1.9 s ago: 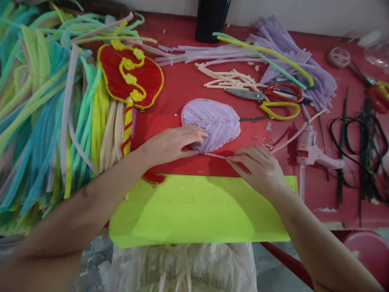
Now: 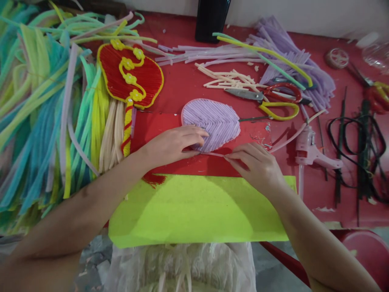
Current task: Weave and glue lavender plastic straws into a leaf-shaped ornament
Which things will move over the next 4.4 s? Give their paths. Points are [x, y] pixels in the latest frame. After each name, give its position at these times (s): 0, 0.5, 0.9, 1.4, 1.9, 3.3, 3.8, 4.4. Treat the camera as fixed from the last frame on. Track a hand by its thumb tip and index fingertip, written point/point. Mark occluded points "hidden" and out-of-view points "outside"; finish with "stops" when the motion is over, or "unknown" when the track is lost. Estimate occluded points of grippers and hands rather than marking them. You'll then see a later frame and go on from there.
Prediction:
long pale pink pipe cleaner: [270, 151] [271, 149] [274, 147] [275, 144] [272, 142] [269, 136] stops
left hand: [199, 151]/[202, 150] [199, 150]/[206, 151] [200, 151]/[206, 150] [202, 151]/[209, 149] [202, 150]/[209, 149] [201, 151]/[204, 151] [201, 151]/[203, 150] [200, 150]/[209, 149]
right hand: [230, 159]/[227, 160] [231, 156]/[226, 157] [231, 155]/[226, 155] [228, 151]/[221, 149] [226, 149]/[221, 152] [221, 149]/[217, 149] stops

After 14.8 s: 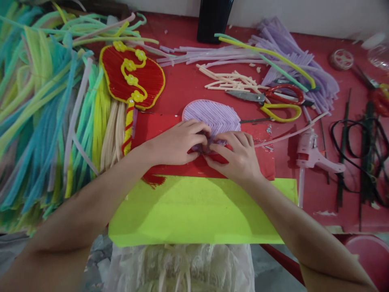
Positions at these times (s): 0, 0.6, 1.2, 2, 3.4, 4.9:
left hand: [199, 151]/[205, 152] [198, 147]/[204, 152] [198, 141]/[205, 150] [198, 140]/[203, 151] [197, 140]/[204, 151] [198, 156]/[208, 150]

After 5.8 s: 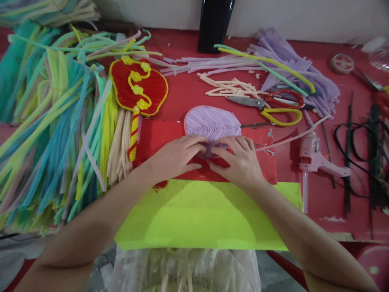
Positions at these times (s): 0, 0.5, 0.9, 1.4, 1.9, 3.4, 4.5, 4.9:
left hand: [201, 165]/[205, 155] [200, 161]/[205, 155] [201, 160]/[205, 154] [204, 157]/[206, 154] [204, 157]/[207, 154] [201, 157]/[206, 155] stops

